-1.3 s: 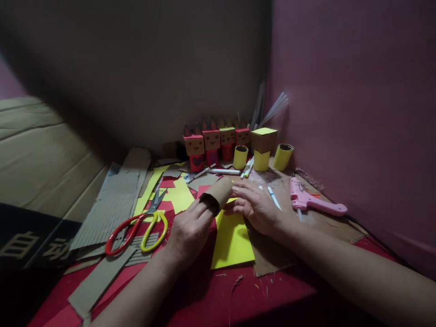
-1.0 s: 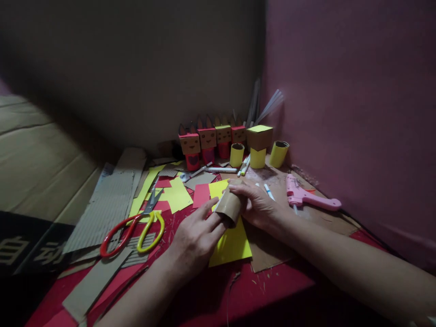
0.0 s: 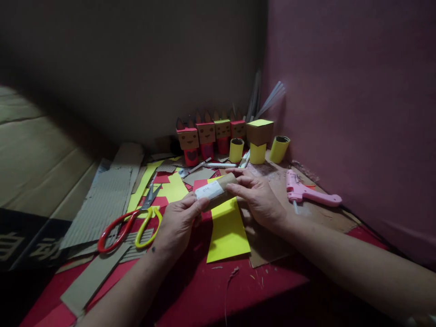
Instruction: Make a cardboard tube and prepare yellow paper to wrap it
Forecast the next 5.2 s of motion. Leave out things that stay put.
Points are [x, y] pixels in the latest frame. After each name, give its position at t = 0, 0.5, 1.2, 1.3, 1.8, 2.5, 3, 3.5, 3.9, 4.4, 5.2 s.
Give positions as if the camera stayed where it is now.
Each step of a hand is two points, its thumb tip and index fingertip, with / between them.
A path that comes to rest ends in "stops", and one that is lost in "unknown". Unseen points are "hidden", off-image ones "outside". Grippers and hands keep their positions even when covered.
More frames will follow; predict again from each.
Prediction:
brown cardboard tube with white label: [216, 191] [216, 192] [217, 188] [214, 187] [217, 186] [224, 218] [227, 238] [233, 251] [242, 260] [236, 242] [220, 235]
left hand: [210, 198]/[212, 200] [214, 198]/[216, 191] [212, 200]/[214, 193] [209, 198]/[211, 191] [207, 197]/[211, 197] [212, 209]/[214, 192] [217, 216]/[223, 216] [224, 231]/[229, 218] [231, 241]/[237, 239] [214, 214]/[213, 226] [204, 223]/[210, 232]
right hand: [227, 184]/[227, 188] [224, 190]/[225, 187] [223, 194]/[221, 184] [222, 196]/[224, 185] [225, 194]/[230, 167] [223, 249]/[209, 220] [243, 280]/[215, 252] [263, 279]/[235, 265] [270, 283]/[239, 278] [256, 252]/[224, 256] [223, 267]/[206, 225]

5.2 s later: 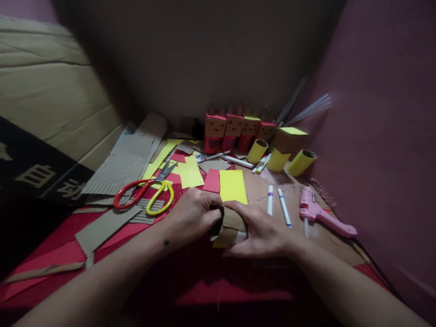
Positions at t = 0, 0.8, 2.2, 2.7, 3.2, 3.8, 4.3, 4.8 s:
brown cardboard tube with white label: [230, 227] [241, 236] [231, 186] [208, 161] [198, 153] [139, 118] [199, 149] [221, 183]
yellow rectangular paper sheet: [233, 195] [233, 195] [233, 195] [233, 205] [230, 181] [173, 145] [179, 155] [179, 155]
left hand: [217, 210]/[221, 221] [231, 210]/[229, 218] [223, 189]/[226, 186] [204, 166]/[205, 168] [189, 158]/[191, 157] [126, 129]/[125, 131] [183, 151]/[191, 159] [222, 186]/[232, 186]
right hand: [228, 257]/[217, 213] [252, 272]/[228, 243] [254, 179]/[237, 186] [240, 205]/[235, 196] [248, 208]/[240, 213] [195, 164]/[181, 154] [224, 158]/[222, 154] [231, 189]/[234, 174]

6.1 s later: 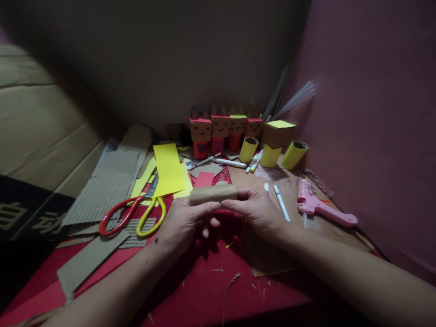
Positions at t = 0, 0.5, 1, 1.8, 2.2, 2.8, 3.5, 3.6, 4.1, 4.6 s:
brown cardboard tube with white label: [213, 194] [215, 193] [215, 190] [220, 187] stops
left hand: [220, 202]/[222, 196] [219, 200]/[225, 193] [223, 202]/[225, 197] [217, 194]/[220, 189] [217, 194]/[220, 188] [214, 192]/[217, 187] [215, 192]/[218, 189] [217, 193]/[220, 188] [215, 191]/[219, 186] [214, 195]/[218, 184]
right hand: [221, 204]/[214, 196] [222, 200]/[219, 195] [223, 199]/[222, 198] [223, 198]/[221, 192] [225, 194]/[220, 191] [228, 188]/[222, 189] [228, 193]/[223, 185] [228, 191]/[223, 185] [231, 190]/[226, 191] [229, 191]/[227, 189]

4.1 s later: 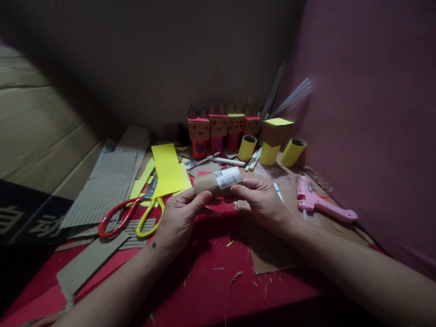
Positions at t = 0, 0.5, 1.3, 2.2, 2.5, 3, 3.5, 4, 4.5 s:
left hand: [214, 190]/[218, 185] [213, 194]/[216, 183] [223, 199]/[227, 198] [219, 198]/[220, 192] [218, 193]/[223, 189] [211, 187]/[217, 182] [213, 193]/[218, 188] [212, 191]/[217, 187] [210, 191]/[216, 186]
right hand: [230, 188]/[225, 189] [228, 190]/[226, 187] [223, 196]/[222, 198] [222, 199]/[220, 194] [222, 199]/[220, 192] [224, 193]/[219, 195] [227, 188]/[222, 190] stops

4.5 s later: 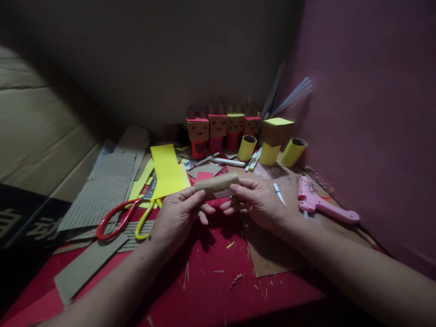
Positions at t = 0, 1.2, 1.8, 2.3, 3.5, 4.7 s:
brown cardboard tube with white label: [217, 186] [220, 188] [220, 189] [219, 186] [220, 185] [226, 222]
left hand: [209, 192]/[216, 187] [216, 195]/[220, 191] [210, 195]/[203, 197] [208, 193]/[208, 194] [212, 194]/[213, 190] [218, 208]/[221, 185]
right hand: [228, 188]/[220, 184] [227, 192]/[220, 188] [227, 191]/[222, 189] [228, 193]/[221, 189] [228, 191]/[223, 190] [227, 198]/[227, 195]

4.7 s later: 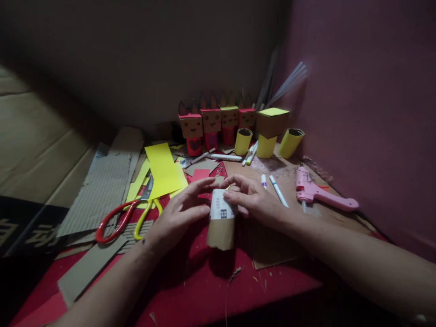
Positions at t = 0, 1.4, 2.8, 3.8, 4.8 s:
brown cardboard tube with white label: [222, 219] [216, 181] [219, 181] [215, 185] [217, 179]
left hand: [212, 206]/[215, 182] [204, 195]/[204, 190] [201, 194]/[193, 175] [201, 193]/[199, 185] unknown
right hand: [222, 195]/[222, 192] [228, 182]/[225, 182] [233, 177]/[224, 184] [229, 178]/[217, 191] [230, 186]/[225, 178]

